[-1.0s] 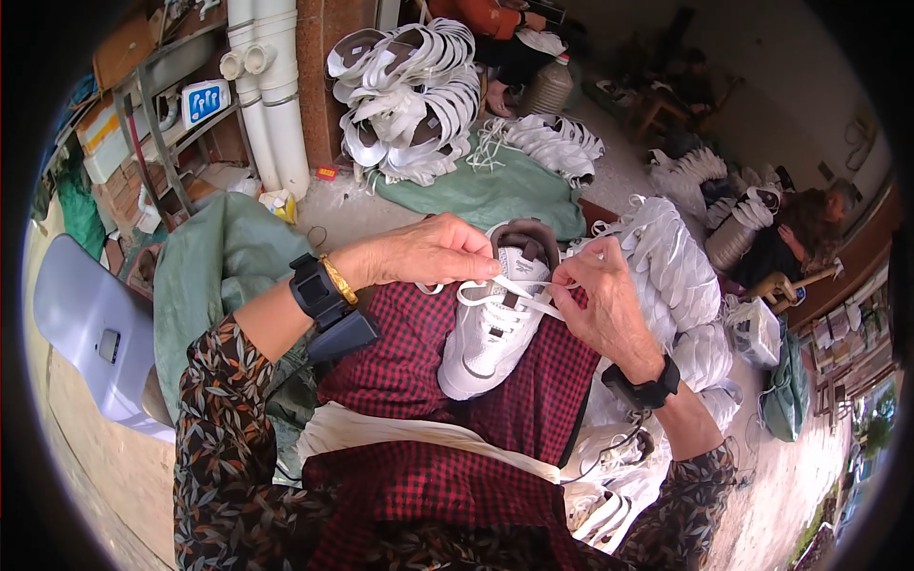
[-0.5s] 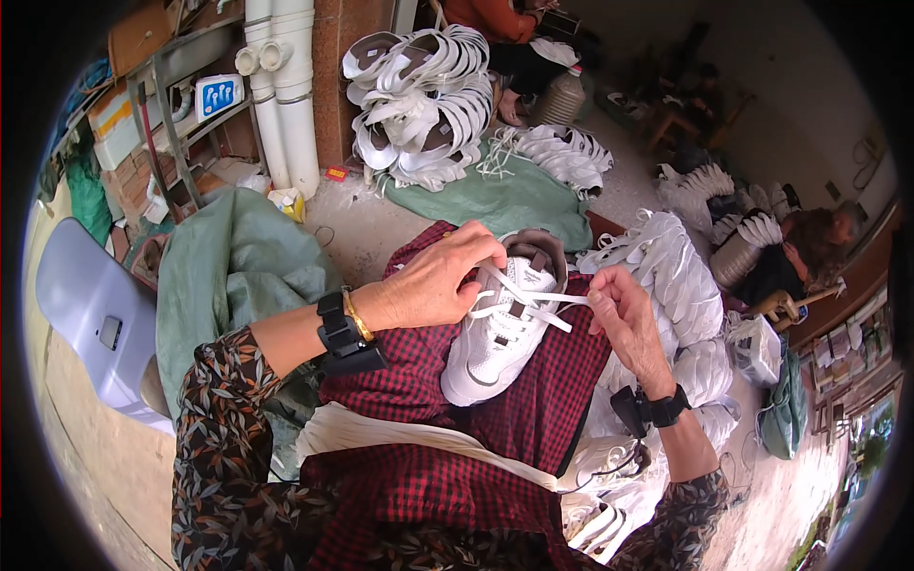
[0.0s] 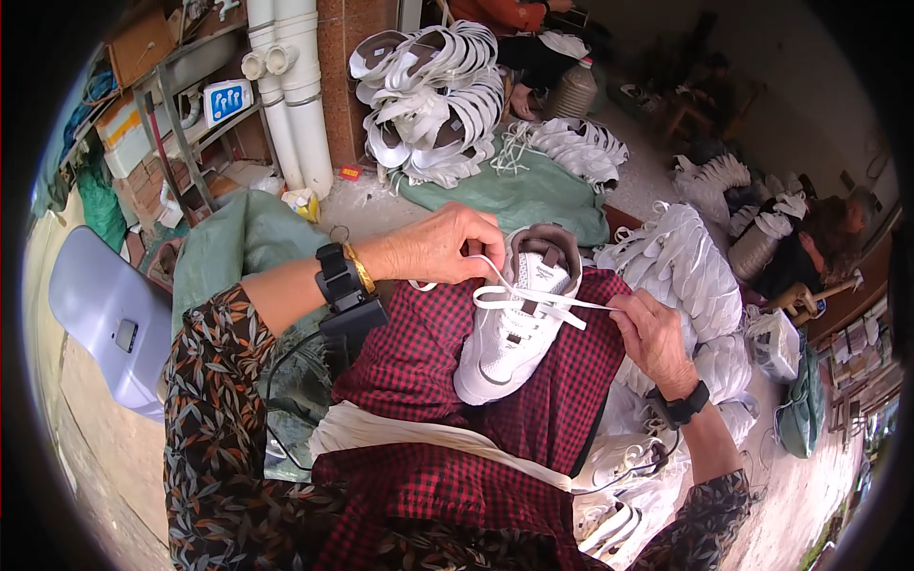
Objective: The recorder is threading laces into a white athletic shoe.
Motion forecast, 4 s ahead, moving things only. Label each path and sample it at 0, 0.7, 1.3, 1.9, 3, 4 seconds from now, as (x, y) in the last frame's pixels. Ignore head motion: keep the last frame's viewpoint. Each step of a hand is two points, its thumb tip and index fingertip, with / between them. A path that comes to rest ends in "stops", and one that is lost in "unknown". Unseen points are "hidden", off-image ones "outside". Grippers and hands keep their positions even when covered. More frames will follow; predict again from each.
flat white shoelace: (531, 298) (536, 299) (531, 293) (549, 308) (519, 291) (515, 295)
left hand: (492, 273)/(491, 262) (485, 287)/(503, 266) (355, 202)/(364, 192) (541, 274)/(550, 273) (475, 239)/(486, 233) (501, 274)/(509, 267)
right hand: (615, 315)/(616, 306) (667, 321)/(665, 316) (702, 316)/(702, 302) (567, 305)/(572, 297) (613, 293)/(606, 270) (534, 281)/(534, 251)

